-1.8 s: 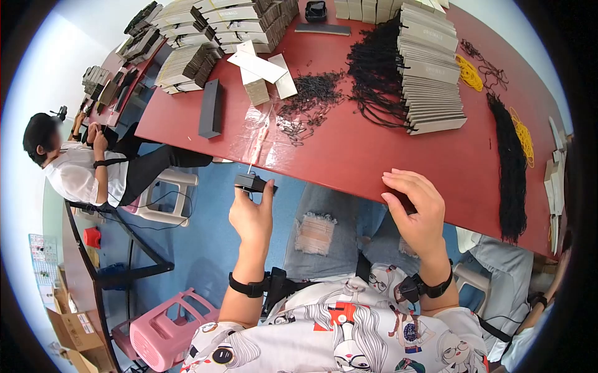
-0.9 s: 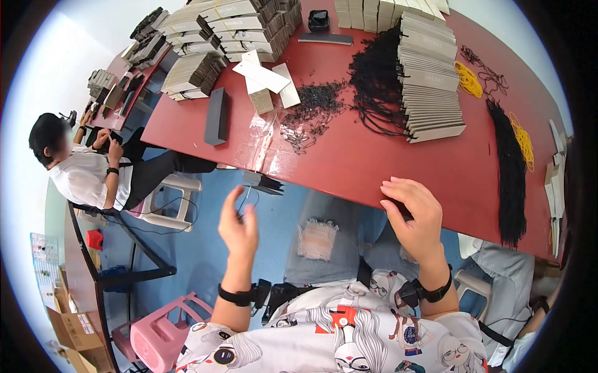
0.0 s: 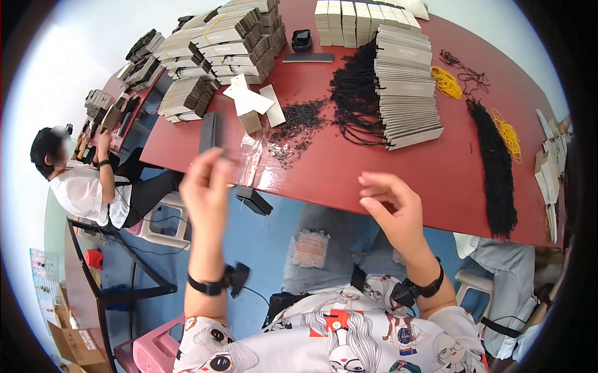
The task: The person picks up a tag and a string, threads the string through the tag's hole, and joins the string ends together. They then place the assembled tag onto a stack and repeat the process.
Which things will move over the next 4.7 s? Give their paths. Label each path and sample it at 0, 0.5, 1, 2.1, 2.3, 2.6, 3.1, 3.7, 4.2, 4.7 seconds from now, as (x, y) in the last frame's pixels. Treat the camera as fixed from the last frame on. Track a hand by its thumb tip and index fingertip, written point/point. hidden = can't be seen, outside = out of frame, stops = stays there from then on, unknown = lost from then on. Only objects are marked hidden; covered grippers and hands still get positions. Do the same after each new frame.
black paper tag: (222, 138) (325, 222) (278, 250) (248, 219) (248, 213) stops
white paper tag: (249, 98) (249, 98) (249, 98) (249, 98) (249, 98) (249, 98) (241, 94) (237, 211) (270, 222) (269, 213)
black string: hidden hidden (271, 263) (247, 235) (247, 233) (243, 234) (228, 242) (203, 256) (249, 270) (235, 228)
left hand: (230, 161)/(226, 148) (324, 239)/(313, 208) (291, 262)/(279, 241) (258, 224)/(242, 217) (258, 220)/(242, 213) (257, 222)/(238, 212) (232, 233)/(223, 229) (184, 243)/(182, 236) (244, 268)/(245, 265) (228, 227)/(232, 225)
right hand: (364, 204)/(365, 182) (320, 243)/(307, 198) (283, 262)/(270, 236) (362, 188)/(364, 173) (361, 187)/(363, 174) (359, 188)/(360, 174) (238, 107)/(253, 86) (216, 250)/(222, 206) (253, 250)/(257, 232) (263, 225)/(267, 221)

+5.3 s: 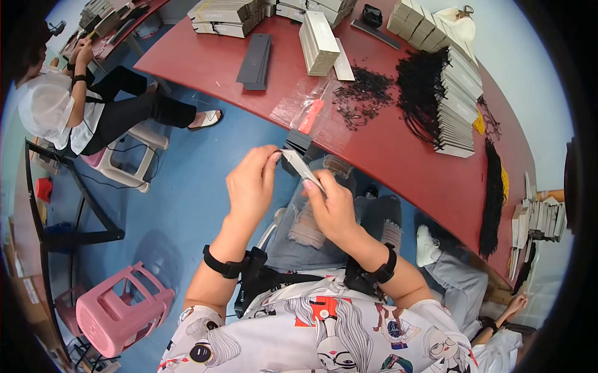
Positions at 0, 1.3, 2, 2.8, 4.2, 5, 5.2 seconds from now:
black paper tag: (291, 167) (291, 167) (298, 184) (287, 190) (449, 207) (470, 220) (463, 218)
white paper tag: (304, 171) (300, 169) (302, 171) (291, 183) (433, 203) (451, 214) (445, 212)
black string: (279, 152) (279, 158) (283, 163) (280, 168) (437, 203) (474, 207) (465, 214)
left hand: (274, 155)/(276, 153) (276, 156)/(277, 152) (280, 169)/(281, 168) (277, 178)/(282, 177) (388, 194)/(391, 185) (446, 220)/(454, 192) (454, 219)/(453, 197)
right hand: (308, 184)/(308, 181) (308, 181)/(310, 175) (308, 184)/(316, 176) (291, 201)/(292, 197) (482, 205)/(473, 207) (471, 222)/(486, 196) (461, 224)/(466, 212)

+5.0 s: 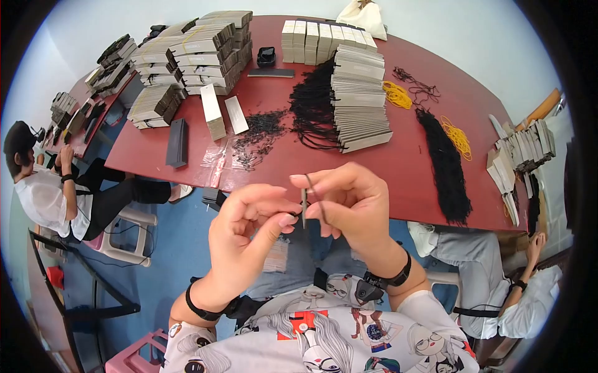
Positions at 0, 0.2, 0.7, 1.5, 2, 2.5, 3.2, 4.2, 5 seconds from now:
black paper tag: (306, 208) (301, 208) (291, 208) (317, 223) hidden hidden (296, 221) hidden hidden
white paper tag: (303, 208) (299, 209) (292, 210) (315, 225) (298, 223) (307, 236) (317, 217) (363, 95) (360, 101)
black string: (312, 194) (299, 204) (322, 184) (339, 196) (295, 206) (318, 204) (247, 265) (327, 93) hidden
left hand: (282, 215)/(278, 192) (280, 213)/(269, 196) (276, 214)/(273, 199) (305, 216)/(305, 209) (290, 216)/(290, 209) (306, 226)/(314, 219) (285, 248)/(283, 229) (304, 92)/(308, 86) (265, 149)/(261, 144)
right hand: (318, 208)/(318, 179) (305, 214)/(299, 203) (312, 175)/(289, 186) (340, 159)/(300, 154) (304, 218)/(297, 193) (325, 190)/(324, 191) (311, 239)/(296, 160) (389, 106)/(390, 99) (432, 131)/(438, 130)

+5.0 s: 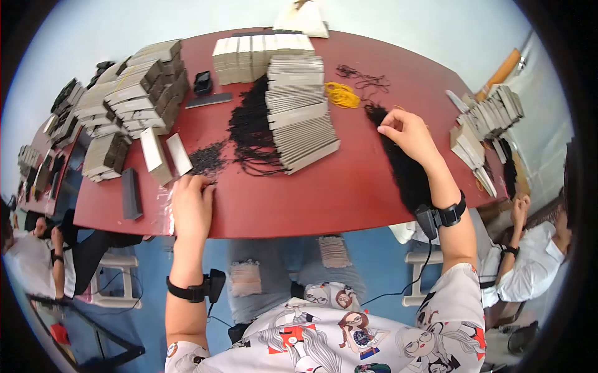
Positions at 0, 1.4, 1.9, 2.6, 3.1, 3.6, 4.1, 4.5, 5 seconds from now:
black string: hidden (374, 159) (344, 194) (307, 208) (298, 210) (284, 246) (279, 236) (260, 244) (255, 245)
small black safety pin: hidden hidden hidden hidden hidden (280, 246) (249, 234) (252, 237) (253, 249)
left hand: (209, 188)/(204, 184) (212, 184)/(206, 183) (203, 184)/(204, 175) (195, 230)/(199, 227) (263, 241)/(263, 231) (278, 248)/(275, 238) (251, 240)/(246, 217) (248, 245)/(242, 224) (246, 256)/(231, 243)
right hand: (382, 131)/(389, 128) (369, 110)/(380, 120) (349, 188)/(358, 184) (316, 203)/(321, 199) (306, 217)/(312, 211) (288, 252)/(296, 244) (287, 244)/(288, 238) (269, 253)/(271, 249) (262, 256)/(266, 252)

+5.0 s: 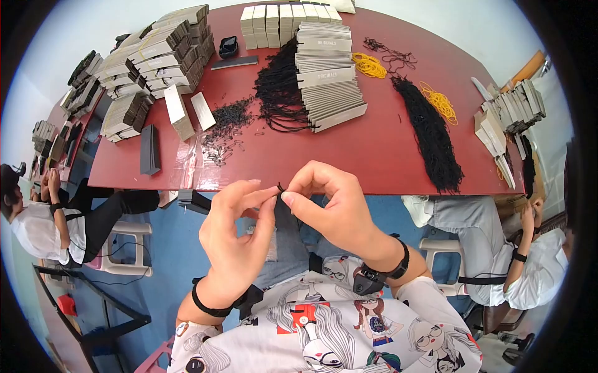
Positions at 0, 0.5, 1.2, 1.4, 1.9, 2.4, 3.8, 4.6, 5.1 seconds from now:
black string: (280, 189) (279, 203) (288, 177) (291, 178) (286, 193) (276, 195) (269, 189) (216, 235) (136, 254)
small black safety pin: (278, 193) (278, 206) (278, 188) (284, 191) hidden hidden hidden (257, 200) hidden
left hand: (269, 202)/(255, 183) (273, 205)/(272, 191) (271, 191)/(268, 187) (273, 195)/(270, 189) (283, 195)/(278, 191) (267, 192)/(260, 185) (262, 192)/(266, 186) (185, 259)/(192, 253) (142, 257)/(146, 254)
right hand: (287, 201)/(291, 198) (287, 208)/(286, 201) (289, 184)/(282, 187) (292, 190)/(294, 191) (297, 198)/(299, 193) (286, 196)/(281, 187) (285, 187)/(277, 182) (261, 198)/(260, 193) (161, 109)/(181, 93)

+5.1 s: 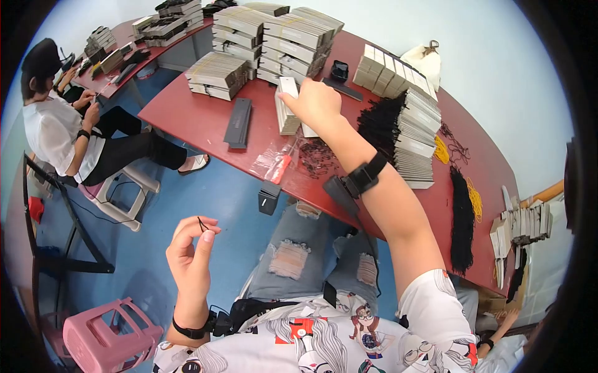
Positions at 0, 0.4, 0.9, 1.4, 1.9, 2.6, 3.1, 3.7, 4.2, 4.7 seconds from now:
black paper tag: (268, 200) (268, 200) (268, 200) (268, 200) (279, 218) (265, 222) (301, 235) (352, 245) (376, 223) (355, 238)
white paper tag: (289, 90) (285, 106) (279, 212) (281, 210) (282, 210) (264, 222) (300, 237) (351, 246) (374, 224) (354, 240)
black string: (203, 226) (205, 221) (248, 220) (257, 204) (263, 208) (248, 216) (292, 221) (352, 235) (369, 225) (362, 238)
left hand: (211, 232)/(215, 231) (210, 229)/(217, 226) (244, 227)/(250, 223) (252, 202)/(257, 206) (263, 209)/(263, 206) (245, 219)/(250, 211) (277, 226)/(281, 219) (338, 239)/(338, 235) (328, 231)/(331, 218) (344, 241)/(342, 234)
right hand: (284, 94)/(306, 93) (294, 131)/(303, 129) (290, 225)/(294, 220) (292, 223)/(296, 216) (291, 222)/(295, 212) (270, 238)/(271, 227) (316, 222)/(306, 216) (372, 233)/(365, 235) (419, 216)/(412, 221) (364, 242)/(355, 227)

